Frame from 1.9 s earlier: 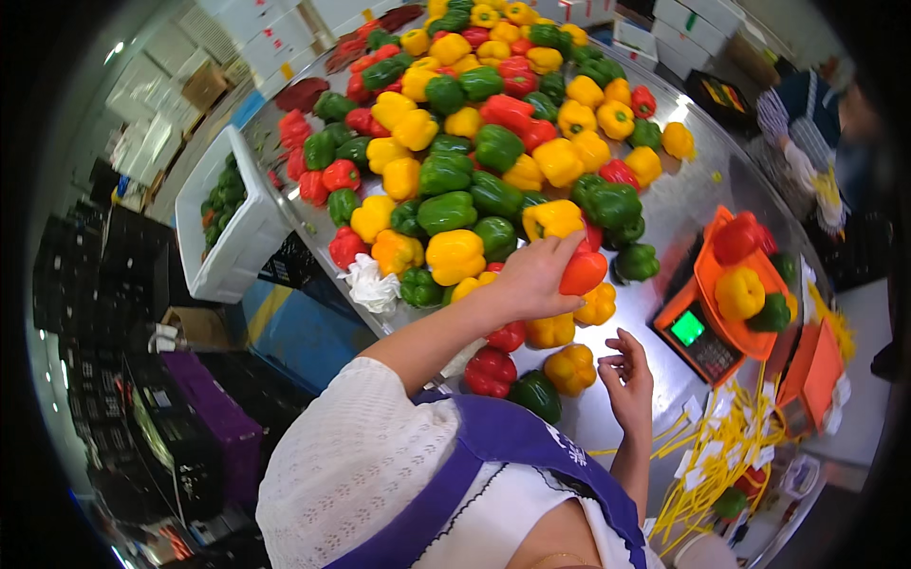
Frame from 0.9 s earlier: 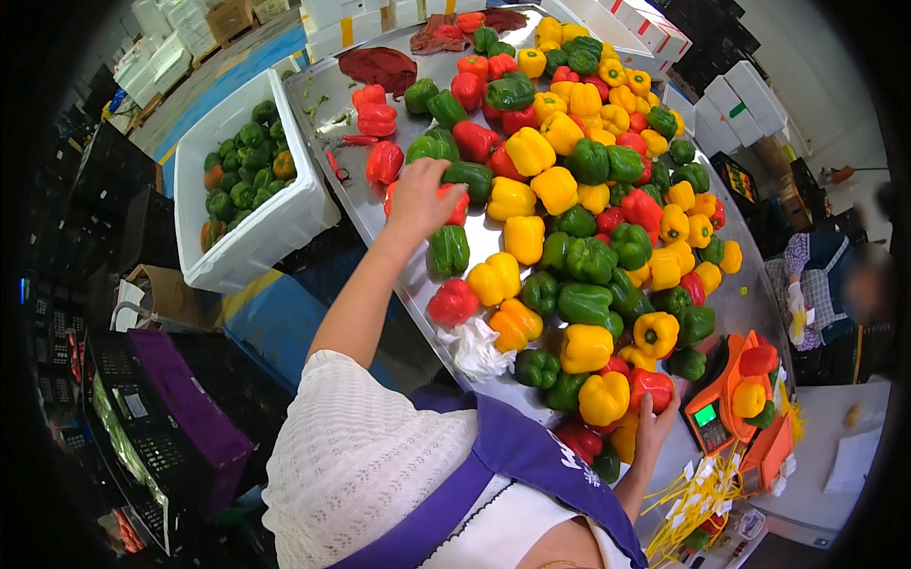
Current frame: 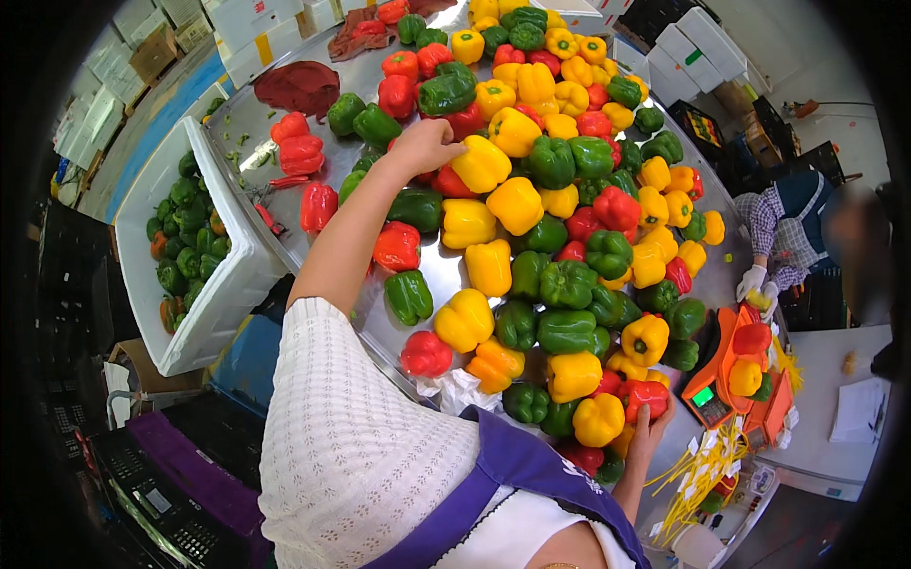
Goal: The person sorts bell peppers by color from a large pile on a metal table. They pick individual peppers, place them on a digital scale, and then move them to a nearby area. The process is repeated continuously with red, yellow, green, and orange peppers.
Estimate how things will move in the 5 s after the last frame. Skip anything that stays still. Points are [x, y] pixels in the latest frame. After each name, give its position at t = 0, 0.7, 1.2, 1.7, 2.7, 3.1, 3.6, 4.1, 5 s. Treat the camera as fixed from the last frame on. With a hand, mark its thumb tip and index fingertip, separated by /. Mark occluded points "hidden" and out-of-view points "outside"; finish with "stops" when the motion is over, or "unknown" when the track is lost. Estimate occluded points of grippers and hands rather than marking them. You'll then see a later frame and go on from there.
orange-red bell pepper: [646, 400] [642, 400] [640, 397] [632, 390] [616, 392] stops
smooth tapered red bell pepper: [453, 181] [458, 188] [463, 169] [624, 264] [685, 385] [682, 385] [735, 356] [743, 339] [746, 345]
ridged red bell pepper: [752, 339] [752, 339] [752, 339] [752, 339] [752, 339] [752, 339] [780, 334] [678, 454] [657, 443]
left hand: [459, 154]/[446, 140] [455, 182]/[463, 154] [445, 185]/[455, 143] [592, 276]/[615, 221] [671, 402]/[682, 348] [667, 401]/[678, 346] [713, 366]/[737, 326] [726, 342]/[749, 303] [641, 381]/[657, 360]
right hand: [646, 405]/[668, 391] [651, 403]/[667, 392] [644, 402]/[665, 390] [628, 395]/[654, 380] [736, 426]/[747, 414] [761, 375]/[778, 359] [774, 337]/[792, 322] [674, 464]/[697, 442] [644, 456]/[674, 434]

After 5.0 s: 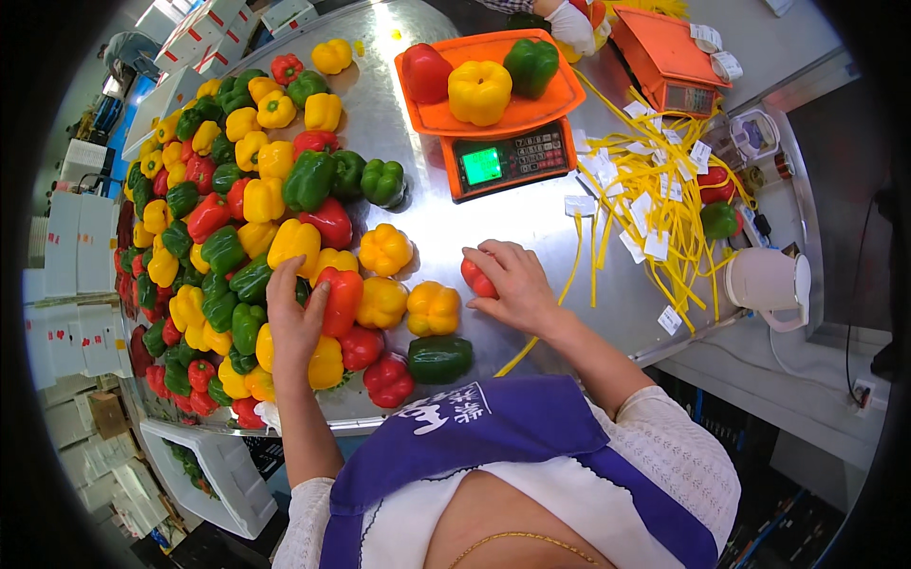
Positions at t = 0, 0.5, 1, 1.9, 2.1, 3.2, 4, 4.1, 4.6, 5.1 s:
orange-red bell pepper: [339, 300] [343, 293] [359, 281] [337, 301] stops
ridged red bell pepper: [480, 276] [456, 262] [468, 256] [504, 224] [503, 221] [515, 233] [525, 219] [517, 222] [520, 224] [523, 229]
small red bell pepper: [157, 375] [157, 375] [157, 375] [157, 375] [157, 375] [167, 358] [172, 289] [173, 286] [181, 298] [181, 298]
blocky red bell pepper: [163, 385] [163, 385] [163, 385] [163, 385] [163, 385] [163, 385] [188, 329] [190, 331] [200, 363] [200, 363]
left hand: [321, 285]/[304, 259] [328, 282]/[317, 267] [346, 267]/[335, 256] [172, 355]/[166, 355] [165, 366]/[158, 370] [172, 355]/[163, 360] [177, 291]/[166, 286] [178, 292]/[171, 285] [191, 334]/[188, 328] [164, 313]/[154, 310]
right hand: [477, 305]/[470, 253] [456, 291]/[443, 241] [463, 279]/[452, 230] [495, 248]/[498, 197] [496, 244]/[500, 196] [497, 253]/[509, 213] [516, 236]/[523, 198] [507, 241]/[515, 203] [512, 242]/[522, 202] [512, 246]/[525, 208]

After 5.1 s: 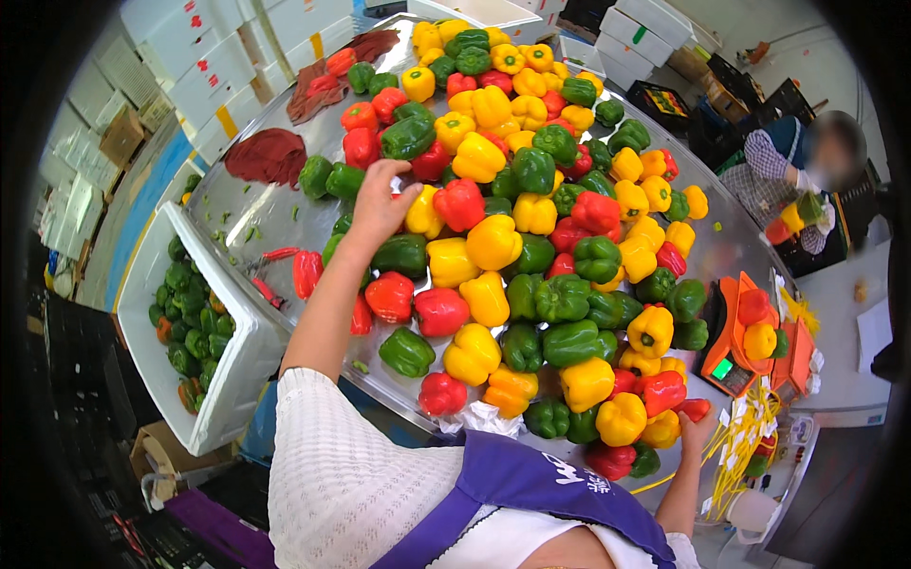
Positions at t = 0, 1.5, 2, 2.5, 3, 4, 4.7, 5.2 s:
ridged red bell pepper: [695, 410] [692, 421] [691, 423] [690, 429] [686, 437] [712, 372] [636, 357] [637, 350]
round dark red bell pepper: [495, 83] [495, 83] [495, 83] [495, 83] [499, 94] [538, 148] [627, 367] [721, 416]
yellow bell pepper: [478, 158] [594, 178] [589, 197] stops
left hand: [419, 188]/[407, 169] [594, 197]/[600, 165] [579, 159]/[571, 143] [492, 91]/[487, 80] [500, 99]/[493, 74] [513, 141]/[523, 106] [609, 400]/[642, 337] [669, 423]/[701, 389]
right hand: [683, 415]/[707, 400] [681, 423]/[705, 408] [681, 424]/[705, 409] [680, 430]/[705, 414] [680, 437]/[705, 422] [708, 376]/[734, 357] [646, 375]/[671, 327] [721, 431]/[739, 399]

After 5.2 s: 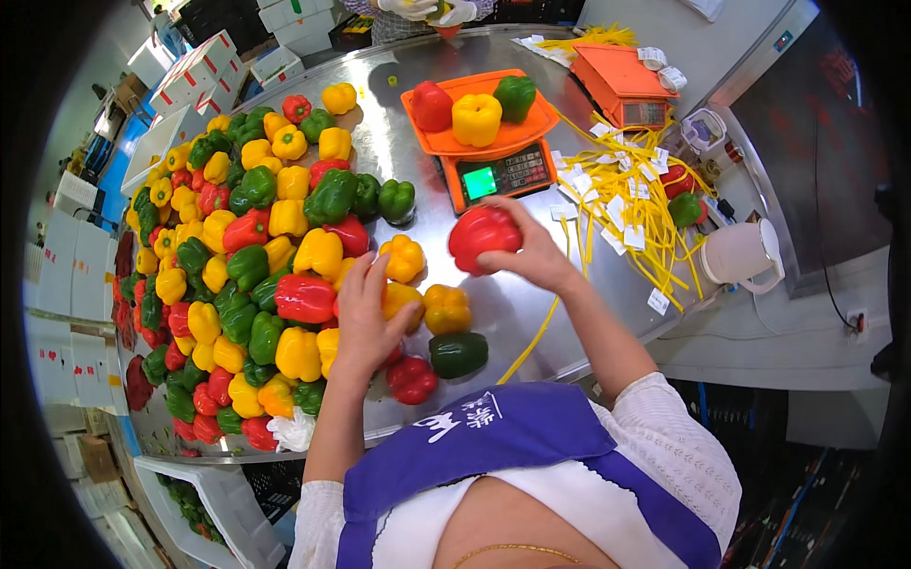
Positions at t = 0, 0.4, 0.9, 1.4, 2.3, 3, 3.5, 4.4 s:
smooth tapered red bell pepper: [431, 107] [431, 107] [431, 107] [431, 107] [399, 72] [488, 278] [414, 91] [430, 99]
round dark red bell pepper: [484, 239] [568, 118] [520, 50] [462, 67] [468, 81] [468, 81] [460, 68] [447, 50]
left hand: [410, 310]/[390, 257] [400, 305]/[388, 280] [364, 303]/[337, 282] [372, 301]/[339, 280] stops
right hand: [480, 261]/[486, 202] [563, 127]/[577, 91] [516, 60]/[526, 25] [460, 76]/[457, 45] [403, 86]/[386, 53] [506, 295]/[475, 268] [419, 107]/[407, 71] [445, 70]/[440, 33]

